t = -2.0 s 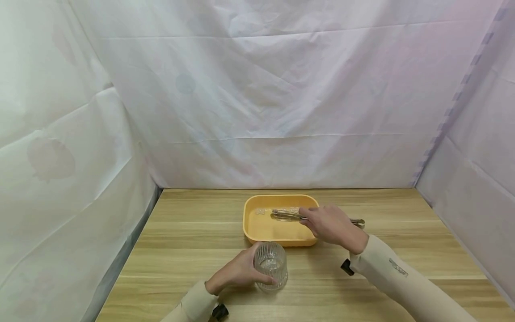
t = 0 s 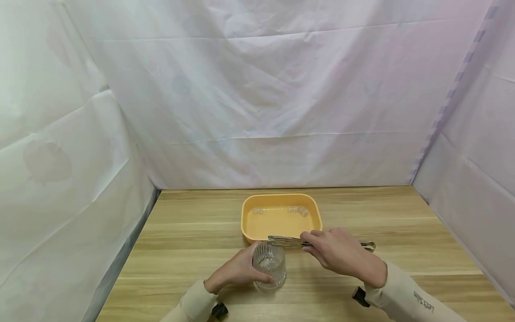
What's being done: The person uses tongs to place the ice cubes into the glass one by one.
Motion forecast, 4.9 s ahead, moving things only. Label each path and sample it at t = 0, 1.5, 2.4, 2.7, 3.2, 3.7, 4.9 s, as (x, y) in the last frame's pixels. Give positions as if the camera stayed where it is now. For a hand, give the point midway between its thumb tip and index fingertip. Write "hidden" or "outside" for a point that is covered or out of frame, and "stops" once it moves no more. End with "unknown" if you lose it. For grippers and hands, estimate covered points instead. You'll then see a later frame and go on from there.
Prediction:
metal tongs: (304, 243) (299, 221) (283, 213) (281, 213) (276, 214) (282, 218) (290, 217)
right hand: (304, 250) (298, 226) (283, 218) (280, 216) (278, 221) (284, 224) (292, 226)

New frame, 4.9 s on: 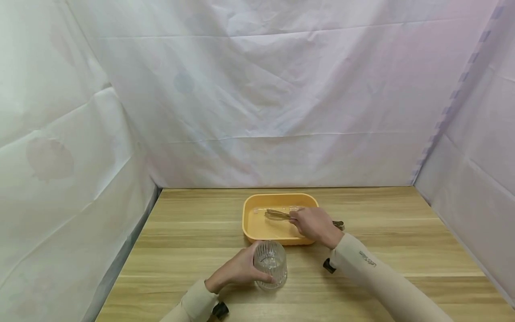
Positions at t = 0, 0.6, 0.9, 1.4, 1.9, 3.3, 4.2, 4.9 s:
metal tongs: (291, 217) (297, 216) (300, 215) (304, 215) (305, 220) (305, 244) stops
clear ice cube: (269, 214) (273, 211) (275, 210) (276, 208) (274, 213) (269, 242) hidden hidden
right hand: (293, 226) (300, 224) (303, 223) (306, 223) (307, 228) (307, 254) (301, 250) (298, 246)

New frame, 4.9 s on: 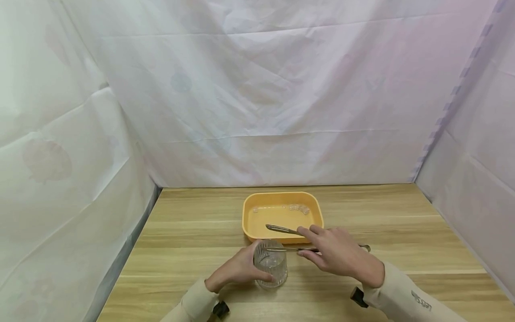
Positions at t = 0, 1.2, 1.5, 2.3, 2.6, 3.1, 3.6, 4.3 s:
metal tongs: (302, 241) (284, 209) (280, 205) (274, 208) (274, 210) (273, 213) (272, 215) (278, 216)
clear ice cube: (255, 210) (255, 210) (255, 210) (255, 210) (253, 217) (252, 220) (252, 220) (258, 221)
right hand: (298, 245) (283, 213) (278, 209) (271, 210) (274, 215) (275, 219) (274, 218) (281, 220)

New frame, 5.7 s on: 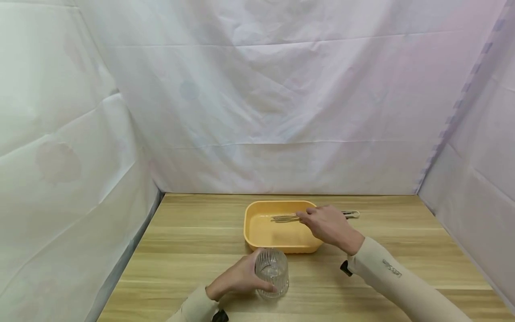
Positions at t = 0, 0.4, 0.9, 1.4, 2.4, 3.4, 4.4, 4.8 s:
metal tongs: (299, 217) (302, 216) (306, 220) (304, 229) (304, 240) (315, 230) (318, 215) (312, 215)
clear ice cube: (274, 219) (276, 218) (276, 221) (272, 231) (272, 244) hidden hidden hidden
right hand: (302, 223) (307, 223) (308, 226) (306, 234) (304, 245) (313, 234) (315, 218) (310, 217)

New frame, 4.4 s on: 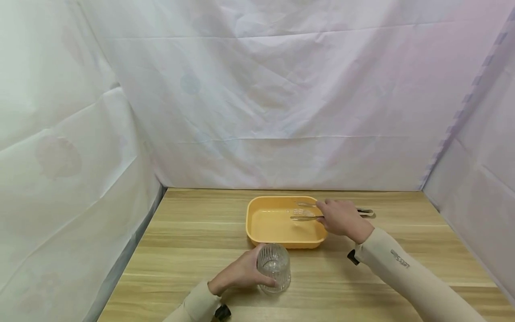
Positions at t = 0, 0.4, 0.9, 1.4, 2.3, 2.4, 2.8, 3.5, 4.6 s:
metal tongs: (320, 212) (315, 211) (312, 212) (310, 214) (309, 217) (309, 217) (308, 217) (312, 215) (318, 213)

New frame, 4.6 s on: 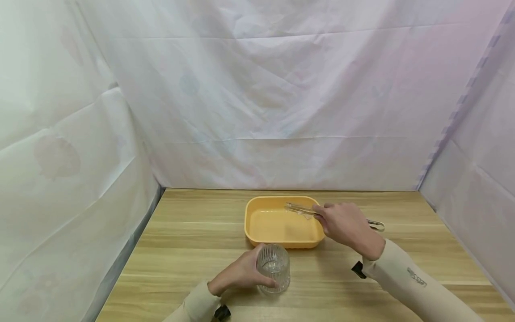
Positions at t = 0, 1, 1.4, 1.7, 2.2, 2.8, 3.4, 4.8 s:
metal tongs: (316, 213) (314, 224) (311, 233) (307, 238) (305, 241) (306, 241) (312, 230) (318, 211)
clear ice cube: (288, 207) (280, 218) (275, 227) (270, 235) (268, 238) hidden hidden hidden
right hand: (317, 219) (311, 230) (310, 239) (305, 244) (304, 247) (304, 247) (309, 234) (318, 216)

